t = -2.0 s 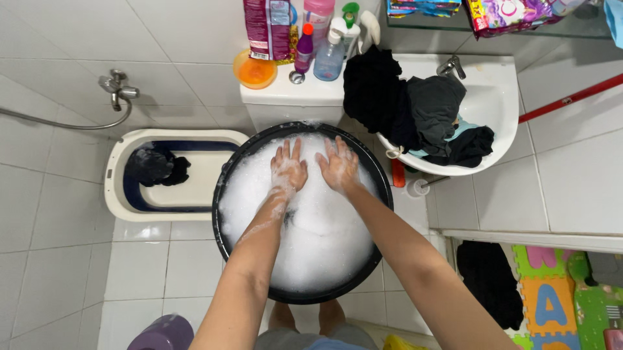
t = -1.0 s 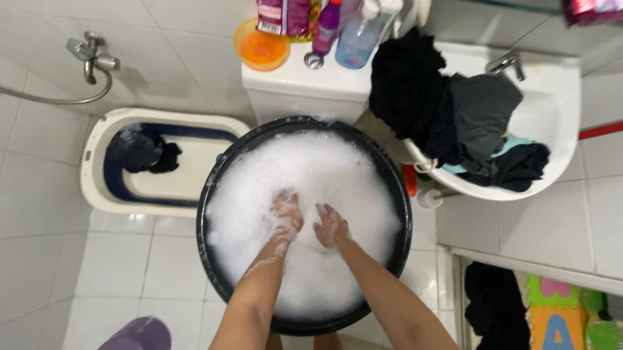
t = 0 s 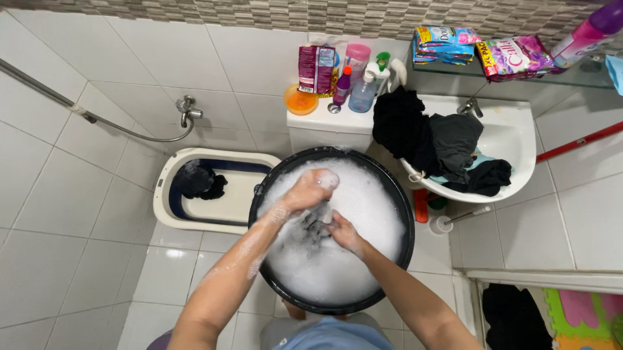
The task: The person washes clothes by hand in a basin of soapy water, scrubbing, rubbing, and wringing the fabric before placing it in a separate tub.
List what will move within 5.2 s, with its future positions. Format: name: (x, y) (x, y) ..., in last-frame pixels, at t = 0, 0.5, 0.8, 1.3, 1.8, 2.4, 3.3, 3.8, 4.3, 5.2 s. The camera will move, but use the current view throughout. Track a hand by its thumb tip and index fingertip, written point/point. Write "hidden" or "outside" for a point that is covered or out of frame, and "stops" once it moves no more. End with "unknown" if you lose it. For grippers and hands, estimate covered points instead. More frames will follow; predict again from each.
wet dark gray garment: (311, 224) (319, 213) (311, 209) (297, 217) (316, 201) (301, 230) (305, 190) (311, 232) (313, 199) (316, 216)
left hand: (330, 194)/(333, 188) (313, 198)/(308, 178) (322, 192)/(316, 188) (272, 165)/(292, 165) (316, 171)/(325, 180) (276, 181)/(300, 177) (271, 141)/(296, 141) (316, 170)/(324, 178) (336, 173)/(335, 157) (311, 165)/(326, 175)
right hand: (324, 223)/(325, 210) (327, 183)/(331, 179) (334, 188)/(334, 178) (293, 188)/(294, 176) (349, 152)/(356, 155) (273, 196)/(280, 191) (314, 169)/(323, 176) (304, 179)/(308, 190) (330, 145)/(330, 143) (304, 160)/(312, 169)

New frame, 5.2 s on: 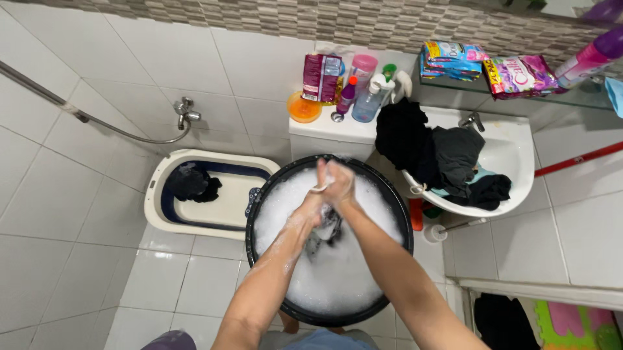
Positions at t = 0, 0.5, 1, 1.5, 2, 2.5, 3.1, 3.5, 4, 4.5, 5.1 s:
wet dark gray garment: (326, 226) (323, 214) (330, 209) (324, 222) (325, 206) (331, 204) (324, 224) (331, 210) (328, 194) (323, 226) (324, 197)
left hand: (321, 172)/(335, 182) (336, 157)/(342, 164) (314, 205)/(310, 200) (327, 172)/(336, 174) (342, 154)/(336, 166) (302, 205)/(289, 191) (327, 165)/(341, 170) (351, 162)/(350, 169) (315, 183)/(319, 163) (323, 162)/(336, 166) (341, 143)/(334, 146)
right hand: (318, 169)/(325, 178) (334, 169)/(336, 161) (348, 189)/(356, 185) (323, 164)/(325, 174) (338, 168)/(342, 175) (350, 186)/(359, 179) (329, 165)/(331, 181) (357, 157)/(354, 162) (345, 170)/(350, 175) (322, 158)/(320, 170) (339, 151)/(339, 156)

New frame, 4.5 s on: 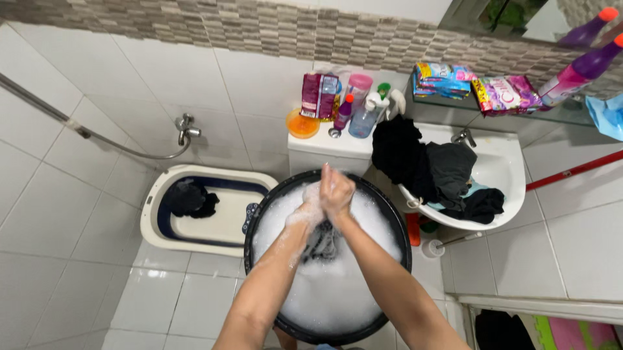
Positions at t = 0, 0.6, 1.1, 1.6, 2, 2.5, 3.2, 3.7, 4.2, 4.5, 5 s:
wet dark gray garment: (322, 238) (322, 210) (338, 198) (327, 219) (328, 241) (335, 226) (331, 213) (336, 236) (341, 224) (333, 223) (314, 224)
left hand: (321, 176)/(333, 179) (337, 157)/(331, 160) (311, 224)/(305, 230) (312, 175)/(323, 178) (327, 191)/(334, 198) (348, 178)/(343, 186) (294, 189)/(304, 193) (322, 191)/(336, 196) (342, 186)/(345, 186) (322, 201)/(319, 210) (300, 178)/(317, 181)
right hand: (320, 172)/(318, 183) (336, 165)/(336, 169) (384, 133)/(385, 149) (323, 192)/(331, 190) (313, 195)/(322, 201) (341, 182)/(347, 193) (357, 190)/(369, 186) (319, 175)/(324, 188) (345, 167)/(342, 170) (332, 174)/(344, 190) (314, 176)/(317, 190)

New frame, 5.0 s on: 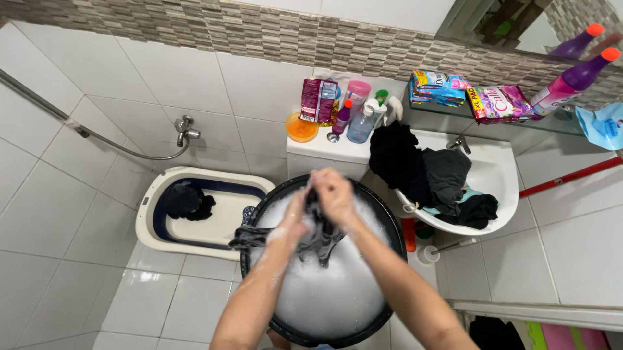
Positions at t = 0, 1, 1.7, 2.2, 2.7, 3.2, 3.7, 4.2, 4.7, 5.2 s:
wet dark gray garment: (313, 228) (321, 229) (308, 213) (304, 215) (327, 222) (312, 201) (303, 202) (316, 228) (301, 194) (319, 225)
left hand: (300, 184)/(316, 186) (337, 191)/(330, 202) (263, 186)/(283, 184) (265, 186)/(293, 184) (304, 194)/(318, 192) (328, 234)/(313, 237) (269, 163)/(298, 166) (294, 196)/(311, 199) (260, 155)/(291, 152) (306, 187)/(322, 190)
right hand: (314, 181)/(317, 195) (323, 202)/(328, 188) (340, 189)/(342, 191) (323, 208)/(325, 196) (315, 186)/(318, 187) (319, 160)/(323, 154) (329, 165)/(334, 168) (290, 197)/(301, 207) (332, 185)/(331, 186) (304, 155)/(312, 169)

